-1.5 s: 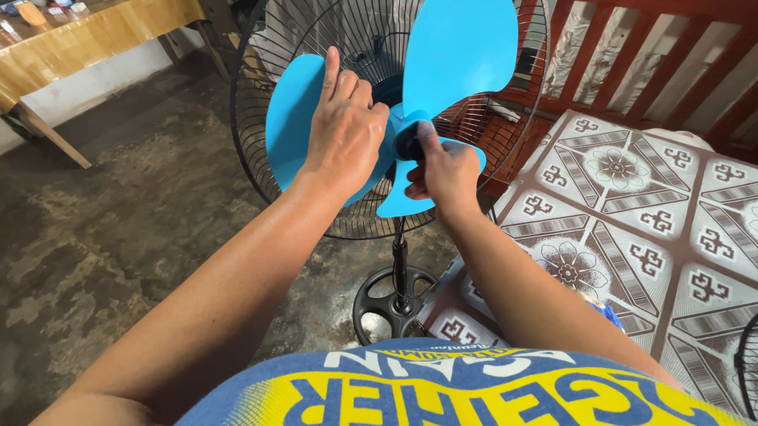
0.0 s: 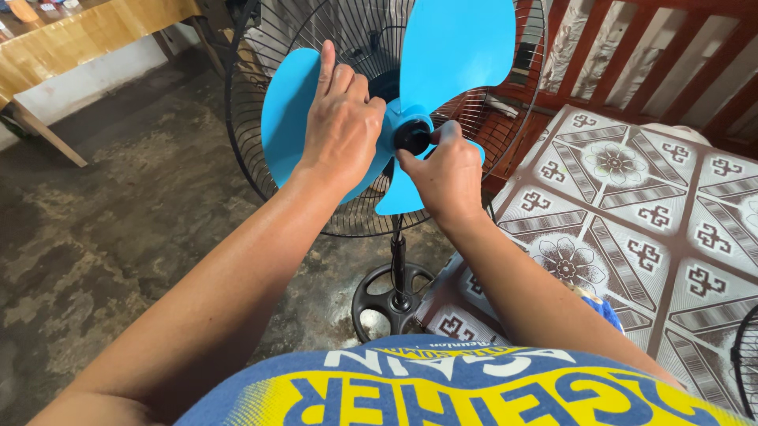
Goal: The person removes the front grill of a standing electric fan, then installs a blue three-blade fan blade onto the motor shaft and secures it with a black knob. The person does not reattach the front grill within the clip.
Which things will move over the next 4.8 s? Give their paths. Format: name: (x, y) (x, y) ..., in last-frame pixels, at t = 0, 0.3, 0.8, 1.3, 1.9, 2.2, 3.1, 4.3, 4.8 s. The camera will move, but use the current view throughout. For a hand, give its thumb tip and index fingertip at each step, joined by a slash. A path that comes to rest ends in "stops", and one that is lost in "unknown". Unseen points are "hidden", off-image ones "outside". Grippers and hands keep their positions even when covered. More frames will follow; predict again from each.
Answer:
right hand: (399, 152)/(436, 138) (405, 133)/(431, 133) (400, 141)/(428, 120) (404, 152)/(414, 127) (403, 154)/(416, 127) (405, 158)/(408, 134) (402, 157)/(406, 133) (406, 159)/(400, 140) (399, 150)/(419, 127)

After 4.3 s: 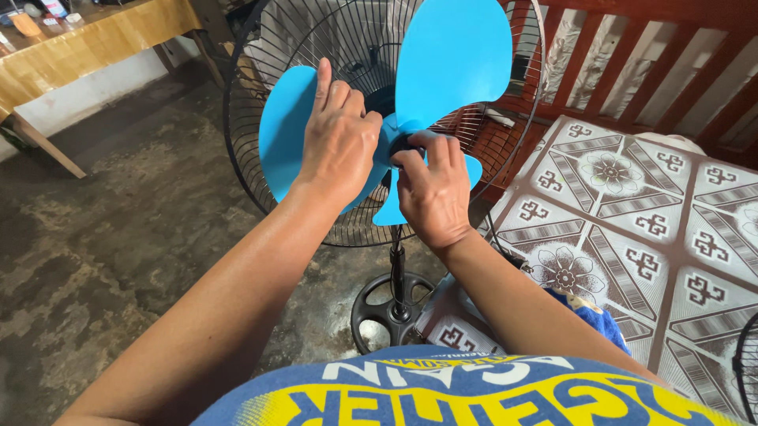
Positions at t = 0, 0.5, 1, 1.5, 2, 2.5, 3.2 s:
right hand: (404, 172)/(398, 154) (397, 163)/(416, 141) (397, 166)/(408, 142) (398, 170)/(412, 141) (397, 162)/(422, 138) (397, 164)/(413, 139) (401, 172)/(402, 146)

